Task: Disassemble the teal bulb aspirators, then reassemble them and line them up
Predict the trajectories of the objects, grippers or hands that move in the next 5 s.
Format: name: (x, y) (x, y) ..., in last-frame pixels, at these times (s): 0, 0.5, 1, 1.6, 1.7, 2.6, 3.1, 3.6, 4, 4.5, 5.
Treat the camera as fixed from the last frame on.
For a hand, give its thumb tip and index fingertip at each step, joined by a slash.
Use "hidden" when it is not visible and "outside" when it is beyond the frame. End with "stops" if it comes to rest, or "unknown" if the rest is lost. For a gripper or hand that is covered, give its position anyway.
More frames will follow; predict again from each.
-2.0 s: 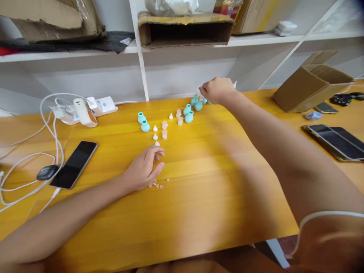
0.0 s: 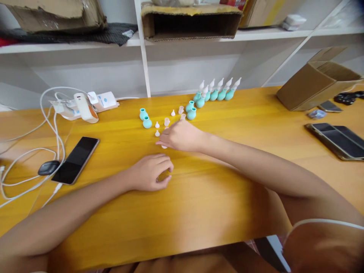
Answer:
white nozzle tip: (164, 146) (171, 154) (174, 157) (172, 152) (172, 154) (173, 154) (174, 155) (177, 151) (173, 154) (173, 157) (169, 157)
left hand: (167, 175)/(168, 174) (169, 168)/(167, 168) (168, 161)/(165, 159) (167, 159)/(164, 156) (167, 158)/(163, 156) (168, 159)/(163, 157) (169, 160)/(163, 157) (165, 150)/(162, 153) (171, 162)/(165, 153) (170, 161)/(165, 158) (163, 162)/(163, 158)
right hand: (156, 144)/(167, 143) (166, 147)/(173, 153) (169, 147)/(176, 159) (168, 143)/(177, 154) (168, 144)/(176, 155) (168, 145)/(175, 156) (167, 147)/(175, 157) (170, 141)/(177, 154) (167, 146)/(171, 156) (166, 150)/(172, 159) (164, 153)/(167, 156)

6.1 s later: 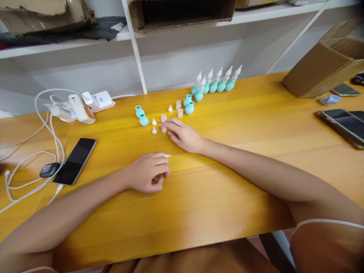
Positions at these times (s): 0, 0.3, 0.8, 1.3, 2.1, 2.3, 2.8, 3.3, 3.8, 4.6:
translucent pink connector: (164, 129) (167, 130) (167, 132) (164, 141) (163, 146) (163, 145) (163, 146) (164, 149) stops
left hand: (160, 177)/(165, 179) (160, 177)/(166, 180) (162, 174)/(170, 171) (159, 152)/(156, 148) (160, 150)/(155, 147) (160, 150)/(155, 148) (163, 151)/(157, 148) (164, 155)/(156, 148) (166, 158)/(155, 151) (166, 158)/(158, 150)
right hand: (171, 133)/(158, 127) (170, 134)/(163, 130) (170, 136)/(165, 132) (166, 145)/(163, 139) (164, 151)/(163, 146) (164, 151)/(163, 146) (165, 151)/(162, 147) (166, 154)/(161, 149) (166, 156)/(160, 152) (165, 156)/(163, 149)

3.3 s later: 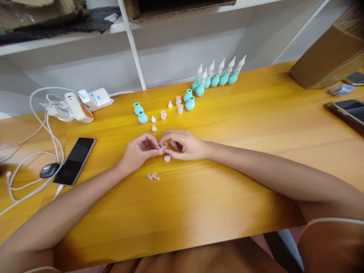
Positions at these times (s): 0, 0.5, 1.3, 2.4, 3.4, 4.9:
white nozzle tip: (167, 159) (167, 159) (167, 159) (167, 159) (171, 155) (170, 140)
translucent pink connector: (163, 147) (163, 149) (164, 148) (163, 147) (172, 180) (162, 144)
small translucent ring: (160, 149) (160, 150) (160, 150) (160, 147) (170, 184) hidden
left hand: (164, 153)/(156, 147) (165, 157)/(154, 149) (166, 156)/(158, 148) (164, 152)/(161, 147) (173, 187)/(174, 180) (163, 148)/(156, 144)
right hand: (165, 152)/(161, 147) (166, 154)/(160, 150) (165, 154)/(162, 147) (166, 141)/(167, 143) (172, 156)/(168, 155) (170, 139)/(168, 143)

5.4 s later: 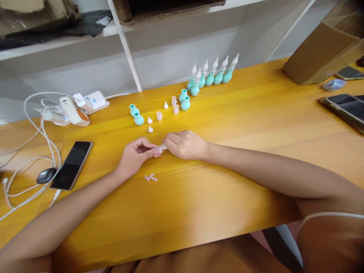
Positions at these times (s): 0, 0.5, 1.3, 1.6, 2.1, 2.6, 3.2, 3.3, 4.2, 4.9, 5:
left hand: (160, 152)/(152, 151) (161, 154)/(151, 152) (162, 152)/(154, 151) (163, 152)/(154, 152) (162, 152)/(152, 152) (163, 153)/(153, 152) (162, 154)/(152, 154) (162, 154)/(153, 153) (163, 155)/(154, 153) (162, 157)/(156, 144) (164, 161)/(158, 146)

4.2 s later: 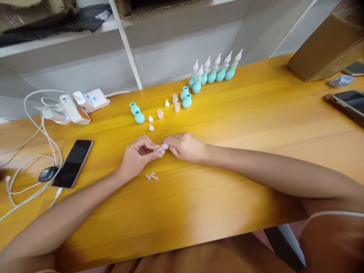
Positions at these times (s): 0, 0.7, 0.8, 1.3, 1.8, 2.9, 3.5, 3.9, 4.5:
white nozzle tip: (166, 146) (167, 143) (166, 144) (166, 143) (165, 142) (169, 130) (165, 139) (166, 144) (166, 148)
translucent pink connector: (161, 151) (163, 149) (161, 150) (160, 148) (160, 147) (164, 134) (158, 142) (160, 146) (161, 150)
teal rubber bulb: (139, 118) (139, 118) (139, 118) (139, 118) (139, 118) (138, 135) (147, 150) (149, 153) (151, 154)
left hand: (164, 154)/(155, 152) (163, 156)/(157, 142) (165, 159)/(158, 144) (151, 143)/(151, 140) (136, 129)/(140, 114) (143, 137)/(135, 130) (157, 149)/(154, 142) (159, 151)/(156, 146) (161, 155)/(157, 145)
right hand: (168, 144)/(165, 148) (171, 138)/(170, 144) (171, 138)/(171, 144) (172, 137)/(172, 144) (172, 137)/(171, 143) (174, 127)/(172, 134) (171, 134)/(170, 138) (171, 142)/(166, 143) (168, 145)/(173, 148)

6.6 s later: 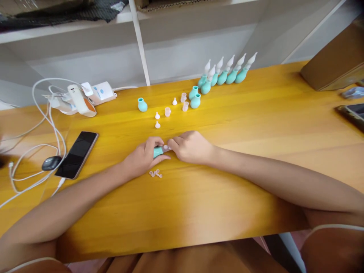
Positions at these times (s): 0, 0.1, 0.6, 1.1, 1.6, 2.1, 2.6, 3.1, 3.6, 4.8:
white nozzle tip: (169, 148) (169, 149) (172, 141) (195, 112) (229, 60) (220, 67) stops
translucent pink connector: (164, 149) (165, 150) (165, 146) (189, 121) (225, 69) (218, 75) stops
teal rubber bulb: (157, 152) (156, 152) (155, 151) (180, 130) (221, 78) (215, 84) stops
white nozzle tip: (158, 125) (158, 125) (158, 125) (158, 125) (158, 125) (158, 125) (158, 125) (158, 125) hidden (161, 108)
left hand: (168, 157)/(162, 145) (168, 156)/(161, 142) (159, 152)/(159, 138) (155, 147)/(158, 138) (158, 151)/(162, 152) (159, 151)/(163, 153) (159, 151)/(163, 153) (159, 152)/(163, 153) (162, 156)/(162, 163) (158, 172)/(162, 170)
right hand: (170, 147)/(176, 149) (170, 148)/(175, 149) (180, 134)/(176, 137) (187, 102)/(193, 119) (229, 55)/(232, 65) (222, 61)/(225, 70) (221, 59)/(224, 70) (233, 25)/(229, 48) (149, 120)/(159, 119) (155, 99)/(167, 114)

